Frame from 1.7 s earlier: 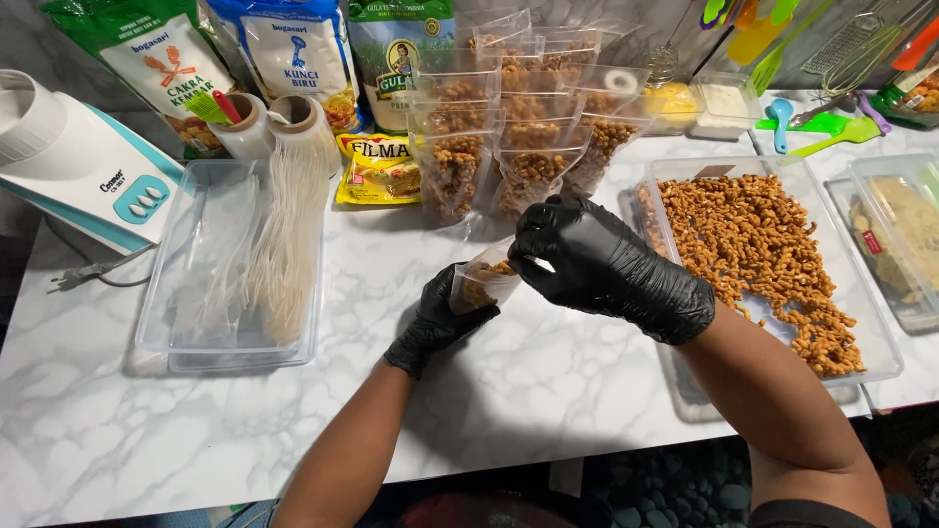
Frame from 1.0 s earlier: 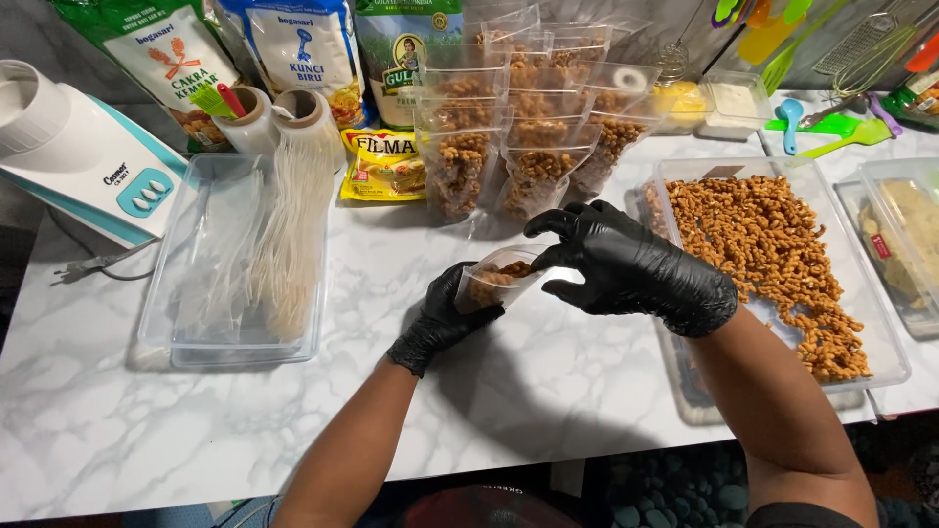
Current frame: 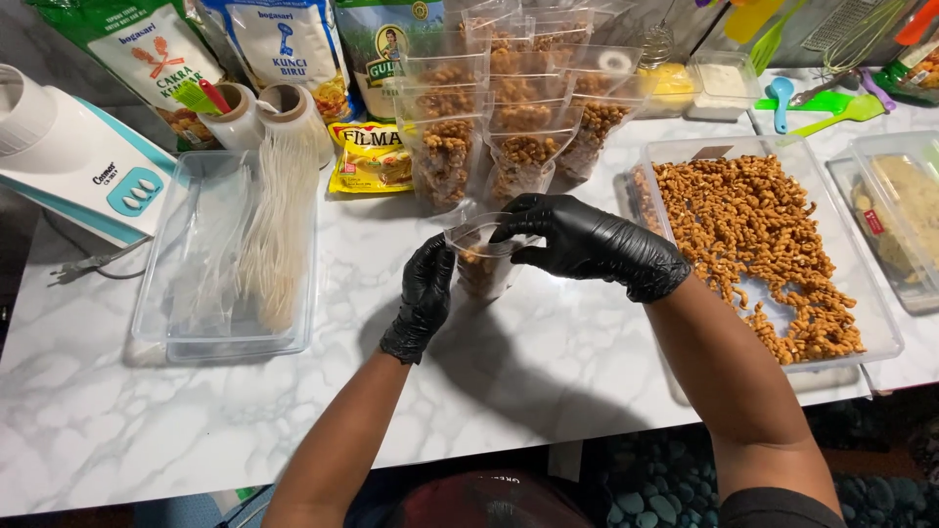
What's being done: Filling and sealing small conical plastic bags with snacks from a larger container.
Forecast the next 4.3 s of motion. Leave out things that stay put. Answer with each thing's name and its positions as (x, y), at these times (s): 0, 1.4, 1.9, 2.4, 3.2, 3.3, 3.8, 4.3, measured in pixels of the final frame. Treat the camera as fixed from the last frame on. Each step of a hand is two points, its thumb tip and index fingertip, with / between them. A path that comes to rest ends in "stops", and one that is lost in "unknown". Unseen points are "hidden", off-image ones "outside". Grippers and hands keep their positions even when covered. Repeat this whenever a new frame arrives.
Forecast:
clear zip pouch of snacks: (481, 260) (485, 265) (491, 266) (488, 267) (496, 271) (496, 272) (497, 274) (489, 277)
pinch of twisted brown snacks: hidden hidden hidden hidden (769, 241) (732, 223) (514, 246) hidden
left hand: (449, 251)/(454, 235) (511, 292)/(493, 234) (501, 305)/(494, 261) (506, 302)/(493, 261) (504, 306)/(492, 263) (503, 308)/(489, 256) (497, 307)/(487, 268) (495, 303)/(487, 272)
right hand: (507, 254)/(496, 246) (517, 276)/(502, 271) (572, 241)/(545, 233) (757, 262)/(746, 249) (768, 231)/(770, 215) (743, 237)/(749, 214) (526, 239)/(524, 232) (496, 248)/(512, 253)

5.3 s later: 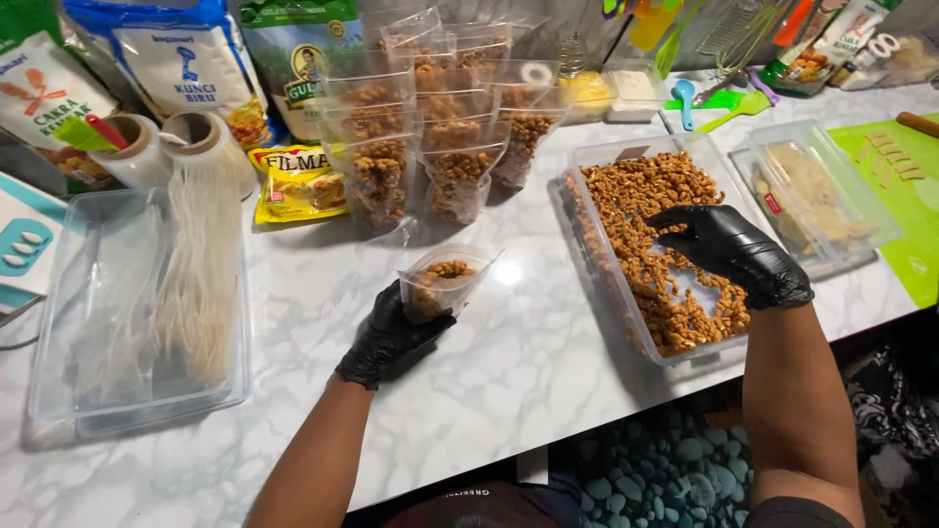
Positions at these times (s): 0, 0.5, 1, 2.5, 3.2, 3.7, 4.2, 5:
pinch of twisted brown snacks: hidden (672, 243) (600, 236) hidden hidden hidden hidden hidden
left hand: (450, 318)/(431, 281) (449, 321)/(434, 279) (449, 322)/(426, 280) (442, 322)/(431, 283) (450, 324)/(434, 277) (403, 302)/(409, 274) (411, 315)/(411, 252) (484, 309)/(422, 270)
right hand: (665, 242)/(646, 224) (672, 253)/(672, 237) (614, 248)/(613, 211) (470, 298)/(441, 277) (470, 297)/(442, 281) (498, 281)/(492, 238) (470, 290)/(470, 277) (481, 320)/(461, 305)

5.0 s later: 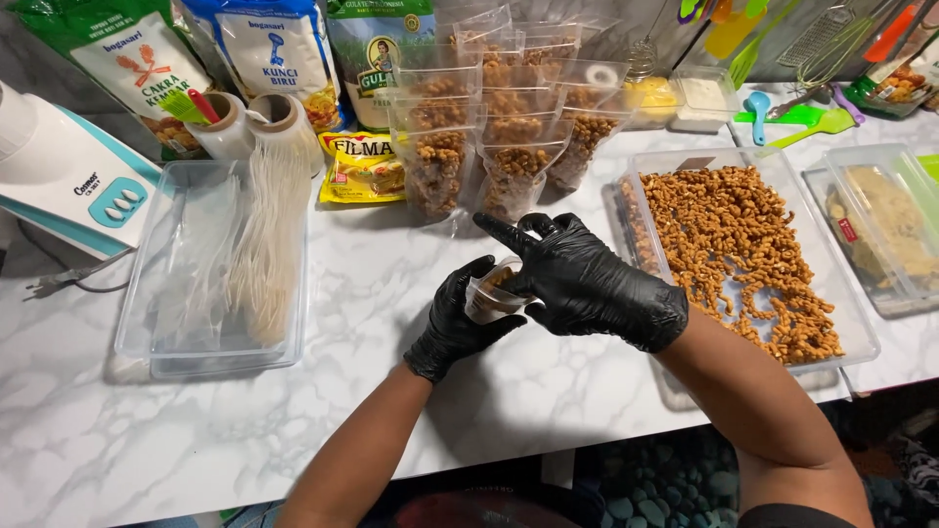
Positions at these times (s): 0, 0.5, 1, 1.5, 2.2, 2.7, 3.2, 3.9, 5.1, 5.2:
clear zip pouch of snacks: (493, 290) (491, 290) (498, 294) (499, 295) (499, 291) (504, 283) (509, 280) (496, 273) (498, 259) (497, 258)
left hand: (532, 303)/(476, 258) (519, 314)/(487, 256) (523, 316)/(489, 256) (524, 317)/(494, 257) (520, 312)/(501, 265) (524, 301)/(511, 258) (527, 301)/(517, 260) (513, 270)/(507, 255) (513, 261)/(510, 244) (513, 261)/(511, 244)
right hand: (530, 312)/(513, 295) (528, 308)/(510, 293) (522, 316)/(510, 303) (525, 316)/(519, 305) (523, 316)/(515, 302) (537, 305)/(532, 291) (530, 297)/(538, 272) (531, 258)/(533, 251) (521, 255)/(526, 244) (521, 256)/(526, 244)

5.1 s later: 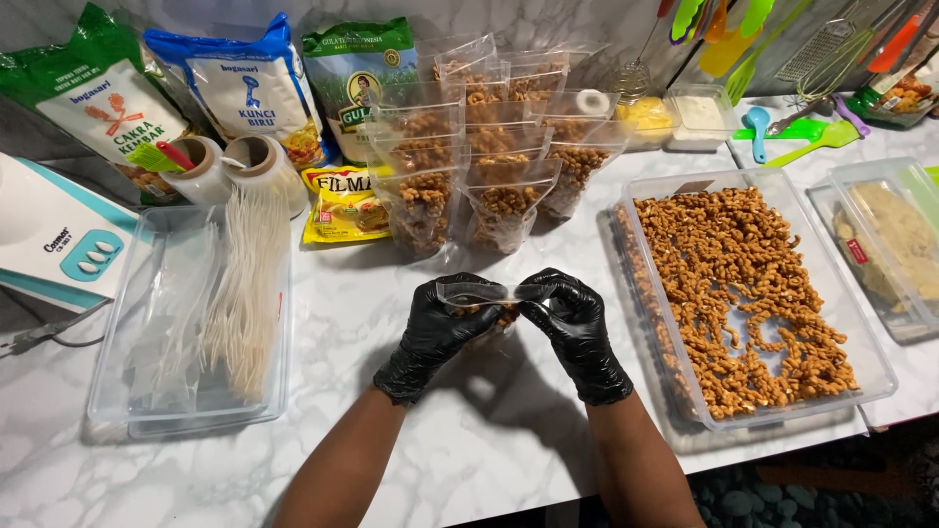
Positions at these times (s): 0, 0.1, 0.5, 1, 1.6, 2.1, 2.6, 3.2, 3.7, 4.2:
left hand: (504, 310)/(500, 291) (504, 309)/(501, 292) (505, 312)/(504, 296) (501, 313)/(499, 300) (507, 316)/(503, 304) (506, 316)/(502, 306) (504, 320)/(501, 311) (503, 315)/(501, 308) (506, 319)/(502, 311) (507, 323)/(503, 316)
right hand: (512, 304)/(517, 292) (512, 304)/(516, 292) (511, 308)/(517, 292) (507, 310)/(516, 300) (510, 309)/(519, 302) (510, 313)/(521, 306) (510, 319)/(517, 317) (515, 315)/(532, 315) stops

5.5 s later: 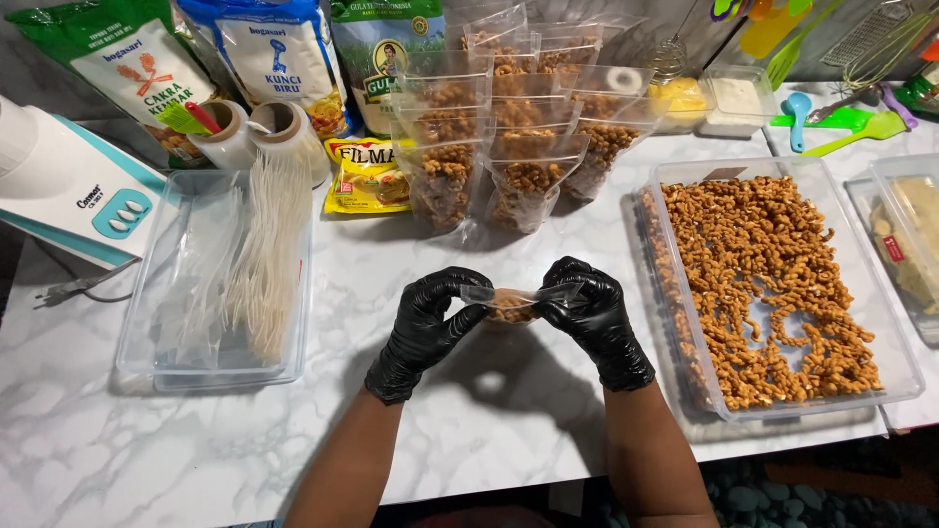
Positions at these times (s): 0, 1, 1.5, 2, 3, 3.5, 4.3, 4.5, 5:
left hand: (489, 303)/(486, 296) (491, 304)/(491, 295) (497, 309)/(494, 301) (497, 308)/(495, 304) (515, 308)/(512, 303) (512, 312)/(511, 306) (515, 313)/(511, 299) (515, 311)/(512, 302) (510, 305)/(505, 296)

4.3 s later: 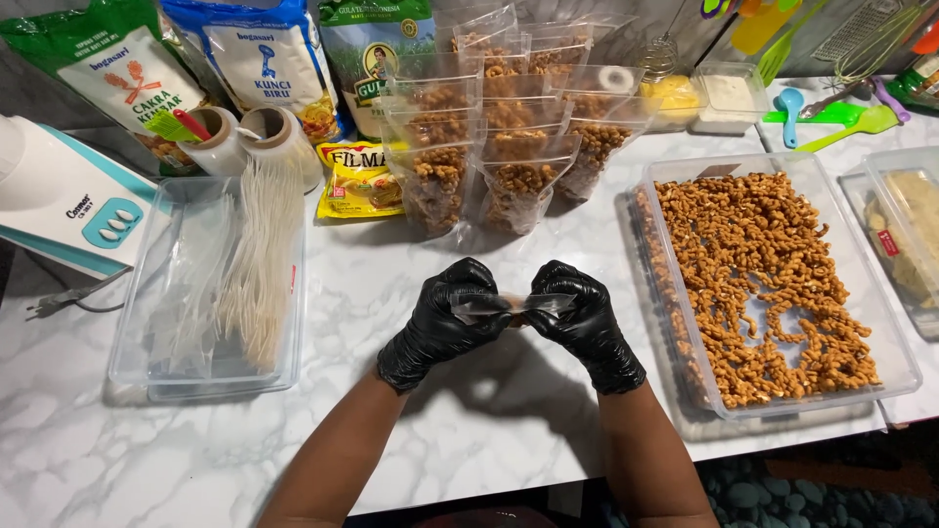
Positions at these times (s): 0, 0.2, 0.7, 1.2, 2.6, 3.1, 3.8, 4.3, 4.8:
clear zip pouch of snacks: (512, 308) (511, 309) (510, 305) (508, 306) (506, 303) (509, 300) (506, 287) (497, 281) (526, 246)
left hand: (508, 315)/(504, 301) (509, 313)/(505, 305) (503, 307)/(499, 299) (506, 310)/(503, 298) (492, 301)/(488, 289) (499, 301)/(494, 295) (482, 278)/(477, 273) (473, 270)/(466, 253) (454, 289)/(459, 288)
right hand: (517, 311)/(532, 310) (516, 314)/(530, 312) (533, 307)/(549, 302) (530, 307)/(544, 303) (532, 300)/(545, 296) (521, 303)/(532, 298) (545, 284)/(550, 264) (524, 296)/(523, 279) (543, 271)/(542, 251)

